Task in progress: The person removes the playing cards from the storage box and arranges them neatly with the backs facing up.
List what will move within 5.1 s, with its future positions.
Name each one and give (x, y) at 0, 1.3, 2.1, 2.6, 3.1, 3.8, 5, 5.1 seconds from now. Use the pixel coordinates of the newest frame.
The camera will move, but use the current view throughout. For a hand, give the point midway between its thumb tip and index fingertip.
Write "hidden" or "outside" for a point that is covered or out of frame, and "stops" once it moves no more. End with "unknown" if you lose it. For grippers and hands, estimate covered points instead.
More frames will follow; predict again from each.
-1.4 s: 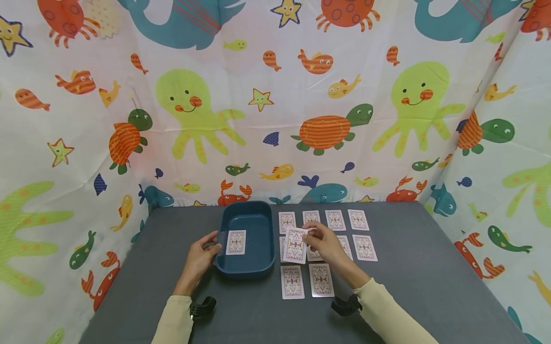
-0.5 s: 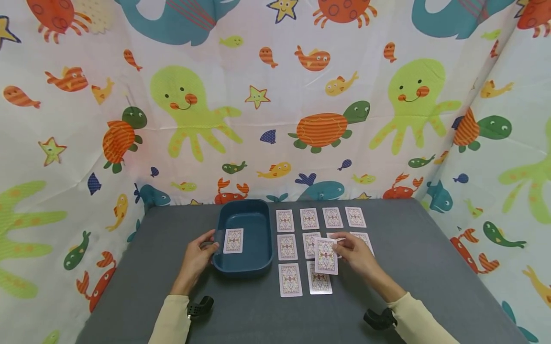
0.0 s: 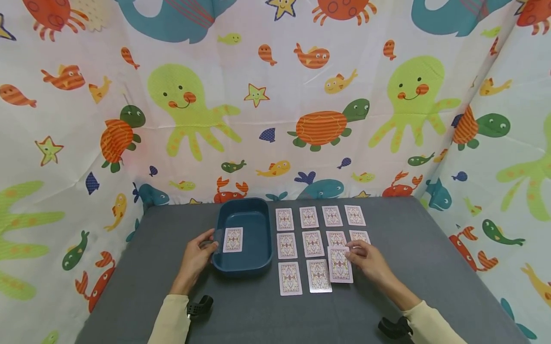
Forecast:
playing card with patterned back: (340, 265) (345, 276) stops
right hand: (346, 249) (351, 259) (347, 242) (332, 232) (315, 228) (283, 223) (245, 222) (243, 223)

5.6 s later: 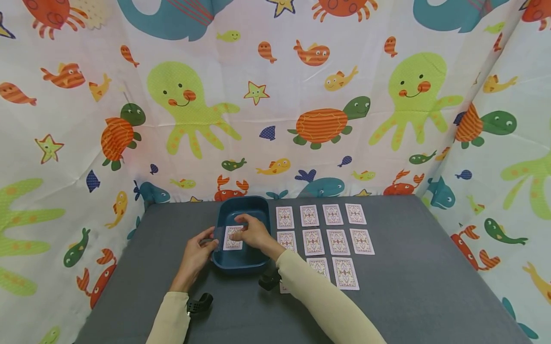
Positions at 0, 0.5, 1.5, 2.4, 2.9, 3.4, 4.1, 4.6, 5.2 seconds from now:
playing card with patterned back: (233, 238) (233, 238) (233, 240) (232, 242) (230, 239) (237, 226) (257, 223) (285, 229) (309, 237)
right hand: (235, 226) (238, 229) (241, 235) (241, 234) (240, 227) (247, 215) (269, 212) (295, 216) (319, 224)

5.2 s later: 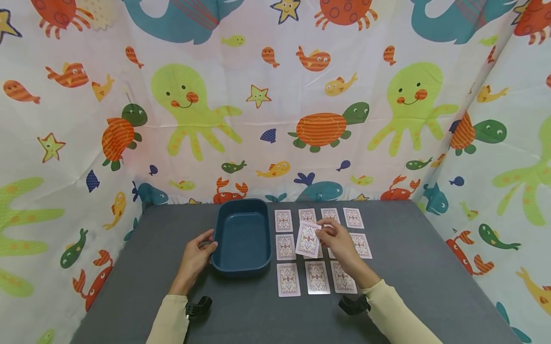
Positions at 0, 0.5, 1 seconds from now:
playing card with patterned back: (308, 240) (332, 252) (355, 263)
right hand: (318, 226) (340, 238) (362, 248)

